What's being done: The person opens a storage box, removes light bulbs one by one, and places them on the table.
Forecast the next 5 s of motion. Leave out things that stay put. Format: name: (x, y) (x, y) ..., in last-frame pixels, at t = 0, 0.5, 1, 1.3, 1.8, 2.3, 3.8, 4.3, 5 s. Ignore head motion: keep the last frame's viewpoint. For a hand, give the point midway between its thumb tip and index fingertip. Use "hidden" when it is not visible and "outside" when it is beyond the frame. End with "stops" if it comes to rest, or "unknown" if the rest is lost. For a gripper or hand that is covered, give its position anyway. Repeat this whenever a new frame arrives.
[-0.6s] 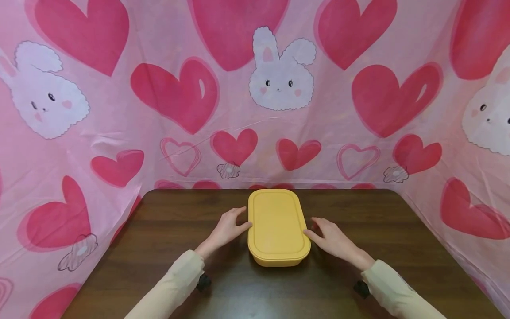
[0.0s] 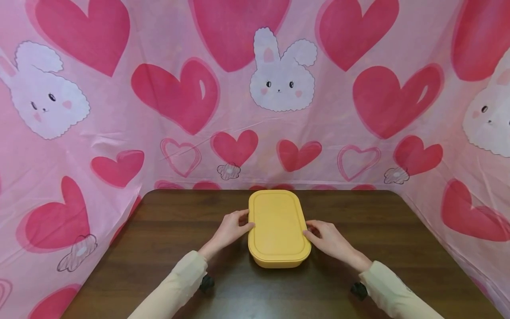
yellow box lid: (278, 225) (278, 225) (278, 223) (276, 221) (258, 217) (232, 221) (190, 237) stops
left hand: (253, 219) (253, 219) (253, 219) (251, 217) (234, 212) (208, 216) (166, 232) (168, 233) (167, 240)
right hand: (304, 231) (304, 232) (305, 228) (303, 227) (286, 227) (260, 237) (212, 251) stops

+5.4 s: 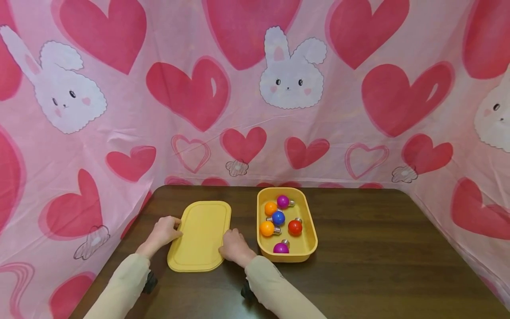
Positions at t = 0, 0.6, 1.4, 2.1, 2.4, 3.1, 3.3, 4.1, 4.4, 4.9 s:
purple light bulb: (281, 248) (281, 248) (281, 248) (281, 248) (281, 248) (281, 248) (280, 247) (278, 247) (278, 244) (287, 230)
left hand: (178, 235) (180, 228) (209, 217) (243, 224) (253, 229) (262, 236) stops
right hand: (223, 248) (221, 248) (245, 224) (276, 235) (280, 239) (280, 249) (281, 251) (277, 250) (277, 249) (286, 234)

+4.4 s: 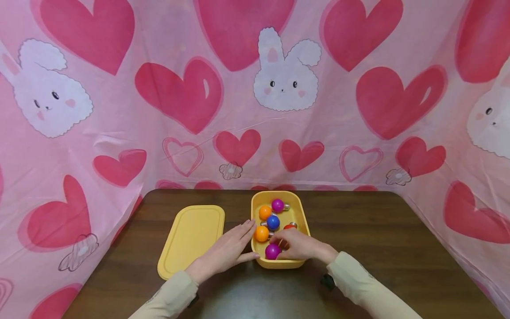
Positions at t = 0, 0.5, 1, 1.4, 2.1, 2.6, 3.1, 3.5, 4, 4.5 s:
purple light bulb: (273, 251) (283, 236) (303, 216) (318, 212) (330, 216) (333, 217) stops
right hand: (272, 255) (281, 240) (303, 221) (319, 214) (332, 218) (336, 220) stops

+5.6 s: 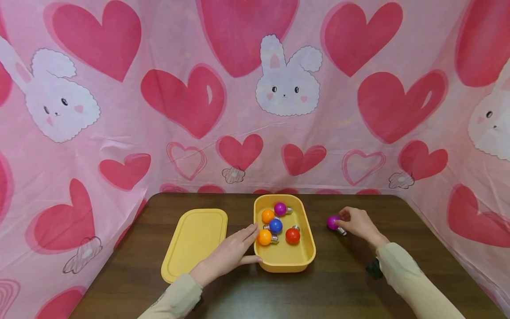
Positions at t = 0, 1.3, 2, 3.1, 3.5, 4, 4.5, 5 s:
orange light bulb: (265, 237) (265, 237) (265, 237) (265, 244) (266, 240) (279, 221) (304, 202) (330, 204)
right hand: (339, 222) (285, 225) (267, 233) (265, 246) (266, 243) (280, 224) (305, 205) (330, 205)

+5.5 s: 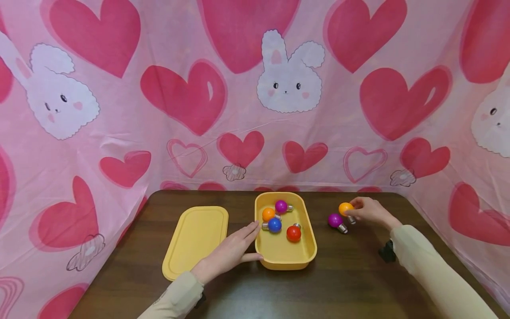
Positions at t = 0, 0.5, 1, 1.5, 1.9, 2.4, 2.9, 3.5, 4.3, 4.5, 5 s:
right hand: (349, 213) (354, 219) (353, 221) (353, 222) (354, 221) (357, 216) (348, 208) (327, 207) (293, 214) (287, 217) (276, 224)

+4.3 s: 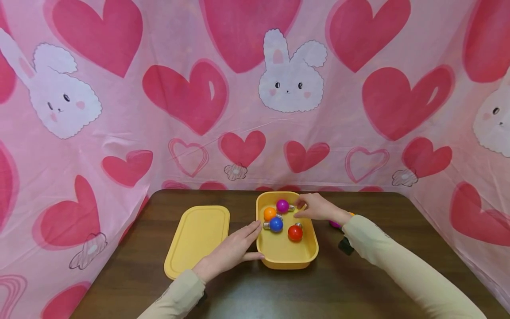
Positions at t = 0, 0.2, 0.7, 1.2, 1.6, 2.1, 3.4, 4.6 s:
blue light bulb: (275, 224) (275, 224) (275, 224) (272, 226) (273, 229) (273, 231) (321, 209) (363, 212)
right hand: (295, 213) (289, 217) (278, 223) (272, 227) (272, 229) (273, 231) (322, 209) (367, 212)

